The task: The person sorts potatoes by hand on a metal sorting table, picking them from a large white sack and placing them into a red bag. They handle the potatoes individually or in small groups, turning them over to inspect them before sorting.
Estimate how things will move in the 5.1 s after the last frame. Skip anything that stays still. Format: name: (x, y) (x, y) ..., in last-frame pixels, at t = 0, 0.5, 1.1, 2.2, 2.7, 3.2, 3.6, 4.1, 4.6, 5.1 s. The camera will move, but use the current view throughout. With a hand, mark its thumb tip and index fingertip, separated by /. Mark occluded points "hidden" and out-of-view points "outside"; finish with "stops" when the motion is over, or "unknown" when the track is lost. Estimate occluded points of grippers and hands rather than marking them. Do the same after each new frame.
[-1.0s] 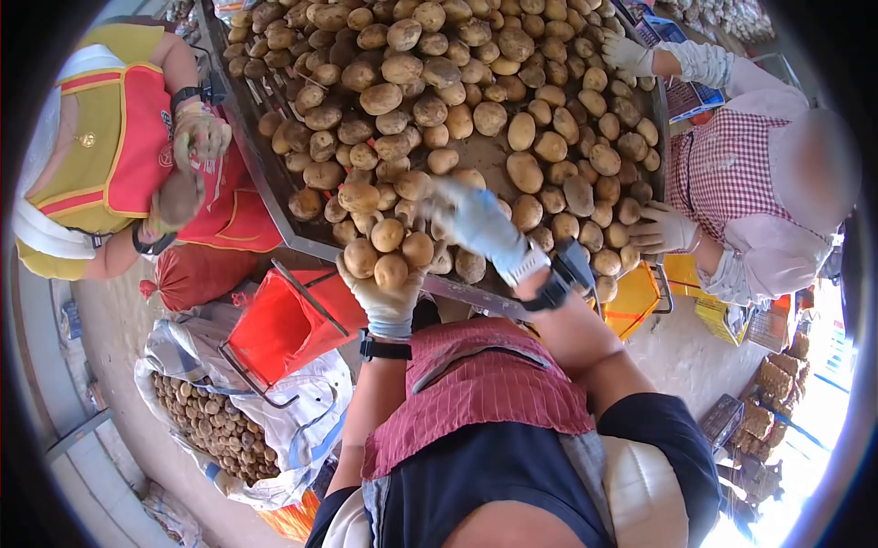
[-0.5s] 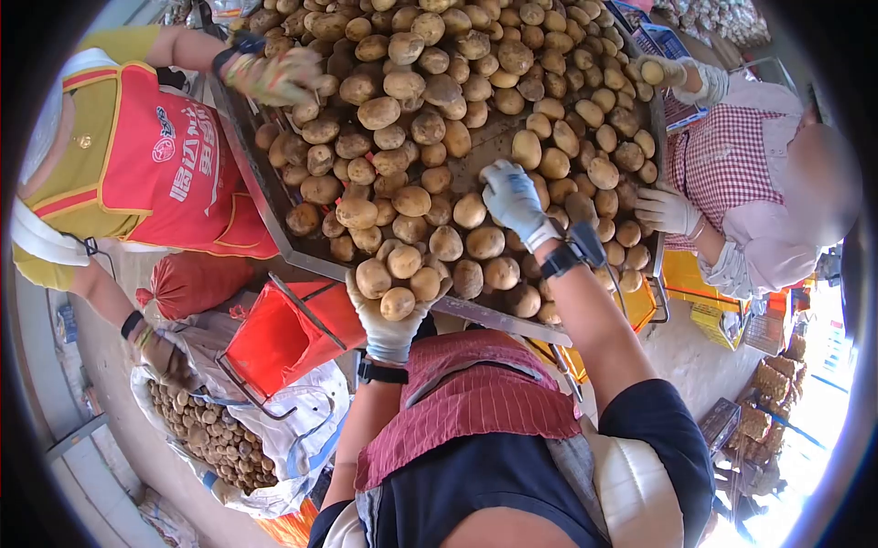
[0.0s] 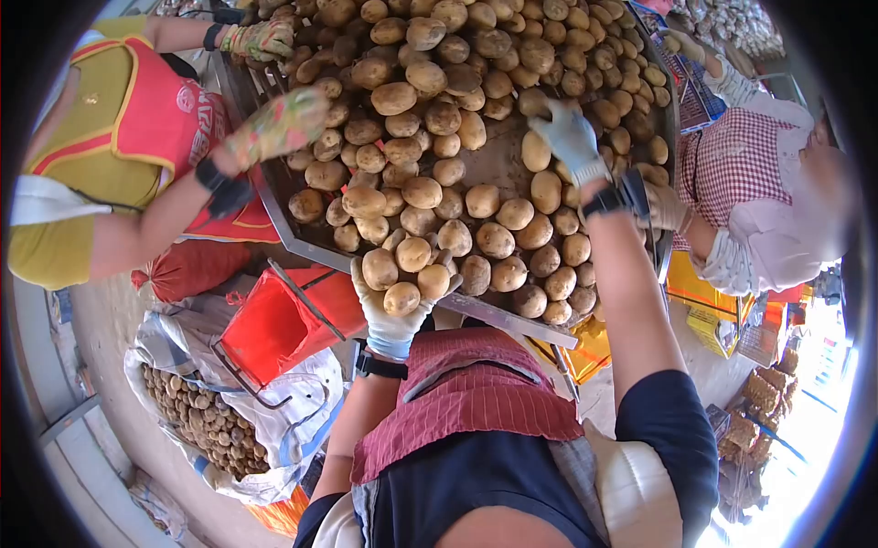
handful of yellow potatoes: (406, 275) (383, 268) (363, 264) (253, 348) hidden hidden hidden hidden hidden hidden
dark brown potato: hidden hidden (491, 216) (282, 340) hidden hidden hidden hidden hidden hidden
left hand: (351, 264)/(406, 232) (328, 267)/(364, 230) (309, 270)/(348, 232) (258, 380)/(274, 358) (248, 422)/(248, 408) (310, 323)/(321, 304) (345, 273)/(339, 261) (434, 269)/(422, 245) (404, 227)/(384, 205) (403, 226)/(383, 205)
right hand: (532, 122)/(539, 107) (441, 160)/(447, 152) (503, 161)/(472, 174) (293, 359)/(268, 328) (363, 336)/(344, 311) (531, 302)/(538, 263) (597, 185)/(608, 174) (586, 220)/(602, 201) (490, 165)/(497, 127) (561, 152)/(560, 130)

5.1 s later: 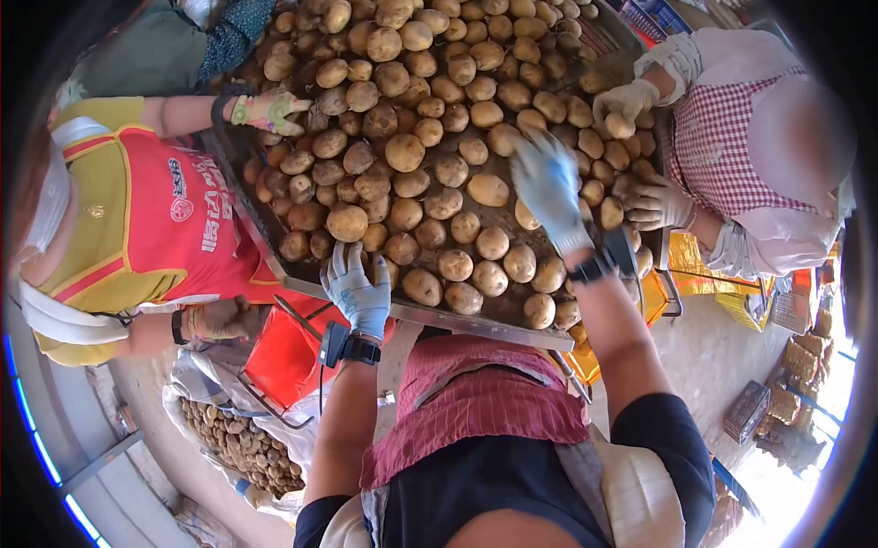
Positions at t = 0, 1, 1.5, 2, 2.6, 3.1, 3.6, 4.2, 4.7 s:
small handful of potatoes: hidden hidden hidden hidden (332, 206) (347, 338) (389, 345) (342, 356) (319, 382)
brown potato: hidden hidden hidden hidden hidden hidden (394, 275) (325, 341) (321, 367)
left hand: (378, 259)/(357, 242) (334, 249)/(323, 238) (383, 256)/(371, 236) (323, 222)/(313, 203) (346, 217)/(329, 193) (313, 337)/(341, 303) (343, 335)/(379, 311) (303, 360)/(314, 331) (295, 391)/(299, 366)
right hand: (517, 162)/(512, 139) (381, 192)/(376, 154) (522, 162)/(535, 136) (352, 226)/(341, 207) (528, 212)/(532, 188) (457, 269)/(451, 250) (400, 290)/(385, 280) (326, 339)/(307, 318) (361, 286)/(341, 269)

